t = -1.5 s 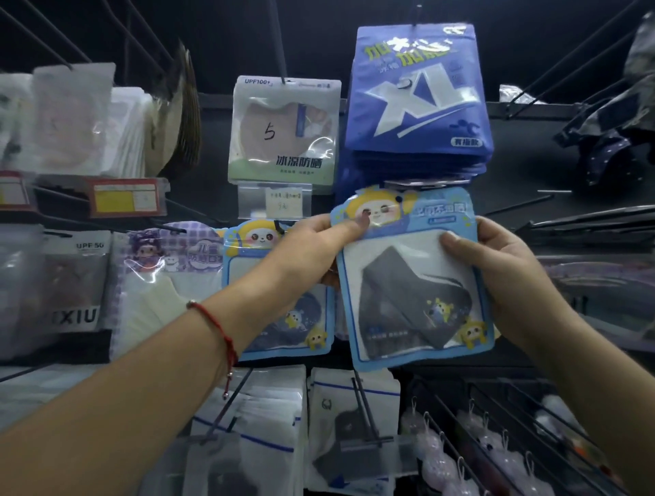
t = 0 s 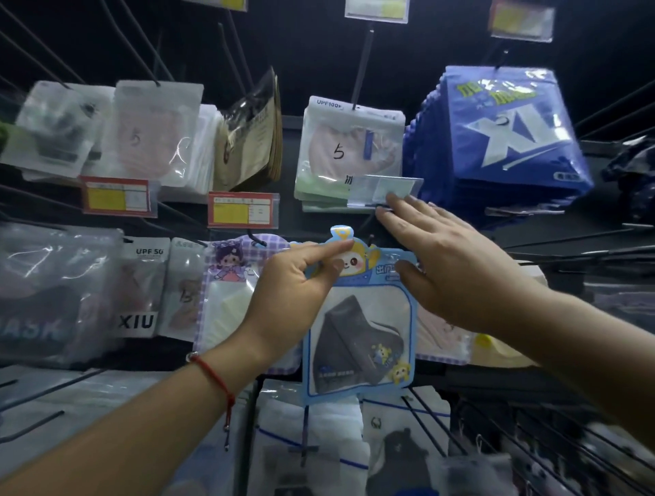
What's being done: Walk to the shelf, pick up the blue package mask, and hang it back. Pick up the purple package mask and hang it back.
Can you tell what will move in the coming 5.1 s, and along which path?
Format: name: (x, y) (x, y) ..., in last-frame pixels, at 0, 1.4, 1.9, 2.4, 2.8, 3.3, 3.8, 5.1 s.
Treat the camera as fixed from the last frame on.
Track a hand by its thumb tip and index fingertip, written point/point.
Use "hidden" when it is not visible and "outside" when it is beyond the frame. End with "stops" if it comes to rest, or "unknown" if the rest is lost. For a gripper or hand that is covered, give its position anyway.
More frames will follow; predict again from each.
blue cartoon package with dark gray mask: (360, 322) (366, 299) stops
purple plaid package with cream mask: (235, 297) (235, 297) (235, 297) (251, 307) (251, 311) (249, 317) (245, 330) (622, 412)
purple plaid package with gray mask: hidden hidden hidden hidden hidden (184, 300) (173, 337) (481, 343)
left hand: (340, 260)/(352, 235) (223, 380)/(216, 334) (216, 362)/(226, 328) (200, 355)/(194, 317) (194, 359)/(194, 363) (168, 347)/(215, 335) (199, 267)/(215, 280) (468, 281)/(487, 260)
right hand: (397, 259)/(376, 203) (266, 395)/(279, 324) (268, 365)/(303, 323) (289, 360)/(280, 354) (293, 362)/(285, 363) (285, 324)/(284, 308) (276, 340)/(296, 299) (567, 326)/(557, 332)

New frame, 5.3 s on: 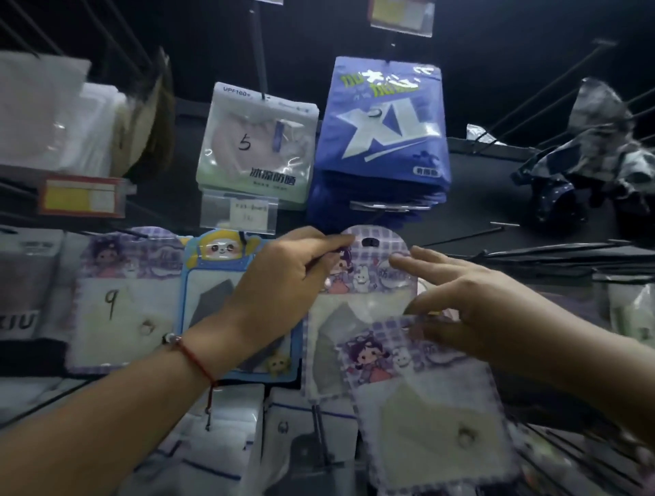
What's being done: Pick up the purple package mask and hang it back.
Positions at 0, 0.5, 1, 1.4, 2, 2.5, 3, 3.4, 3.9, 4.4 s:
purple plaid package with cream mask: (428, 404) (400, 376) (379, 360) (374, 356) (373, 311) (342, 310) (331, 308) stops
purple plaid package with gray mask: (353, 307) (340, 300) (338, 286) (348, 255) hidden hidden hidden hidden hidden hidden
purple plaid package with cream mask, marked 9: (128, 302) (128, 302) (128, 302) (128, 302) (128, 302) (128, 302) (128, 302) (128, 302) (120, 301) (93, 305)
left hand: (333, 253)/(349, 229) (343, 258)/(346, 243) (332, 274)/(337, 243) (341, 283)/(353, 254) (345, 252)/(365, 229) (327, 259)/(352, 229) (285, 315)/(284, 277) (125, 317)/(135, 272) (85, 307)/(102, 276) (49, 285)/(43, 235)
right hand: (404, 338)/(397, 333) (383, 299)/(379, 305) (373, 299)/(368, 306) (380, 286)/(371, 282) (393, 297)/(390, 243) (354, 317)/(356, 259) (312, 341)/(308, 273) (163, 332)/(175, 266) (122, 311)/(167, 249) (138, 293)/(156, 264)

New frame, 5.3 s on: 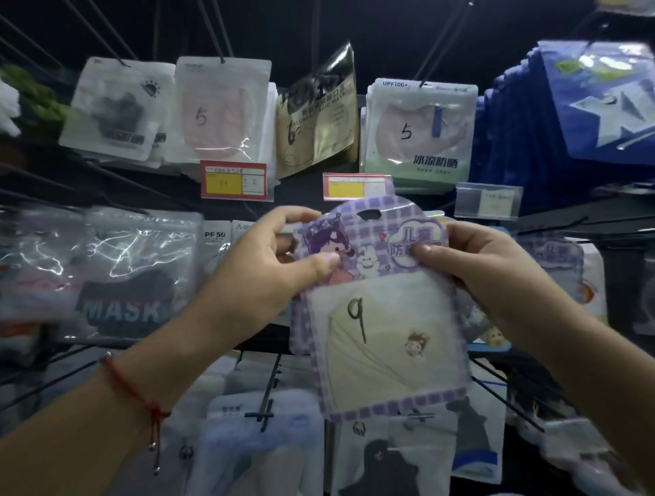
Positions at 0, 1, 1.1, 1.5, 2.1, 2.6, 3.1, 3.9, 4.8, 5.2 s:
purple plaid package with cream mask, marked 9: (384, 312) (367, 321) (373, 323) (434, 325) (613, 404) outside (620, 366) (614, 337) (609, 301) (581, 291)
purple plaid mask package: hidden (342, 233) (337, 233) (367, 217) (532, 280) (625, 284) (586, 264) (619, 240) hidden hidden
left hand: (336, 261)/(326, 221) (305, 260)/(309, 257) (302, 254)/(294, 245) (343, 237)/(342, 218) (500, 277)/(514, 262) (597, 239)/(628, 203) (565, 228)/(582, 210) (606, 282)/outside (609, 242)/(618, 217) (557, 227)/(578, 210)
right hand: (418, 252)/(407, 248) (373, 270)/(374, 274) (377, 266)/(381, 273) (439, 248)/(444, 222) (601, 330)/(580, 301) outside (611, 292)/(596, 288) (631, 275)/(611, 270) outside/(634, 257) (619, 314)/(617, 249)

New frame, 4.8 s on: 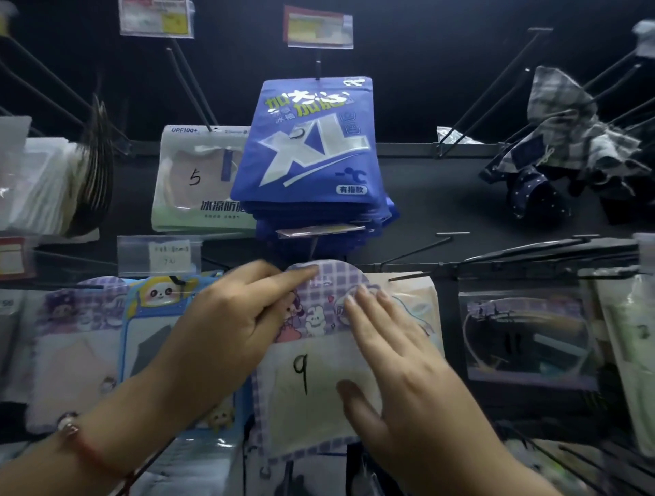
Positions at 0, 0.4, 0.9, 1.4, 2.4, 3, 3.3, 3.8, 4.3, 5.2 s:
purple plaid package with cream mask, marked 9: (322, 363) (311, 350) (308, 346) (316, 343) (316, 343) (316, 343) (316, 343) (316, 343) (316, 343) hidden
purple plaid package with pink mask: (77, 355) (77, 355) (77, 355) (77, 355) (74, 360) (10, 362) outside outside (27, 435) (287, 367)
left hand: (291, 293)/(312, 260) (272, 275)/(297, 253) (283, 296)/(296, 270) (111, 411)/(134, 366) (34, 394)/(39, 373) outside outside outside (35, 352)/(64, 327) (273, 283)/(293, 265)
right hand: (342, 388)/(347, 305) (313, 382)/(321, 298) (304, 377)/(314, 300) (173, 418)/(188, 328) (86, 387)/(128, 353) (34, 413)/(50, 397) outside (20, 360)/(40, 346) (94, 362)/(113, 321) (289, 404)/(294, 310)

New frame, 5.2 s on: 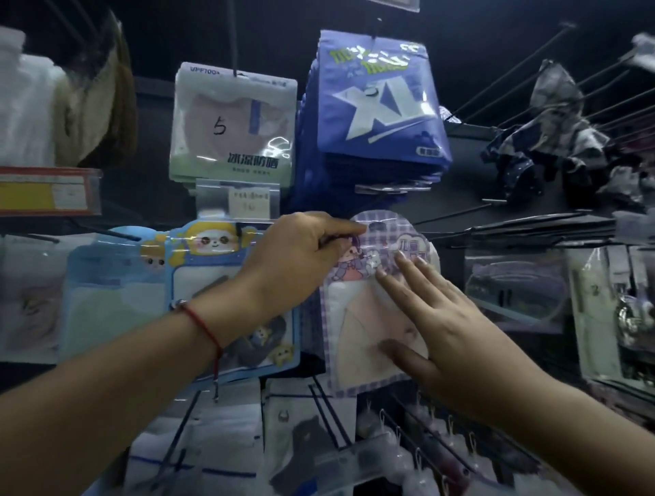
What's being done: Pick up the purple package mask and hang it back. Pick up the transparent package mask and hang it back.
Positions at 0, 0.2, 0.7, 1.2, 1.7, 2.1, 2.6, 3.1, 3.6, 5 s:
purple plaid package with pink mask: (377, 307) (367, 301) (357, 298) (363, 305) hidden hidden hidden hidden hidden hidden
left hand: (347, 235)/(364, 220) (340, 230)/(354, 216) (328, 254)/(335, 232) (269, 395)/(249, 338) outside outside outside outside outside outside
right hand: (376, 338)/(379, 258) (371, 324)/(372, 253) (348, 332)/(350, 270) (330, 397)/(326, 326) outside/(69, 429) unknown

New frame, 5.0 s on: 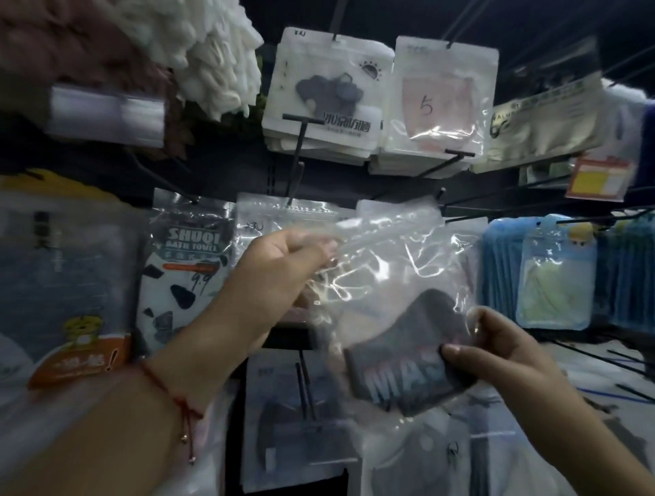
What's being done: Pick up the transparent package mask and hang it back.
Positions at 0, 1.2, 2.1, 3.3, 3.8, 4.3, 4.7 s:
transparent MASK package with black mask: (397, 312) (421, 315) (384, 343) (347, 300) (307, 265) (300, 260) (308, 261)
transparent MASK package with pink mask: (343, 322) (296, 324) (296, 260) (284, 268) hidden hidden hidden
left hand: (335, 243)/(342, 241) (263, 237)/(266, 214) (267, 176)/(282, 150) (302, 232)/(328, 189) (263, 185)/(303, 157) (255, 162)/(289, 146) (257, 157)/(288, 157)
right hand: (446, 353)/(446, 333) (393, 226)/(380, 232) (318, 247)/(317, 260) (350, 197)/(338, 205) (338, 243)/(329, 165) (305, 262)/(299, 181) (313, 256)/(308, 185)

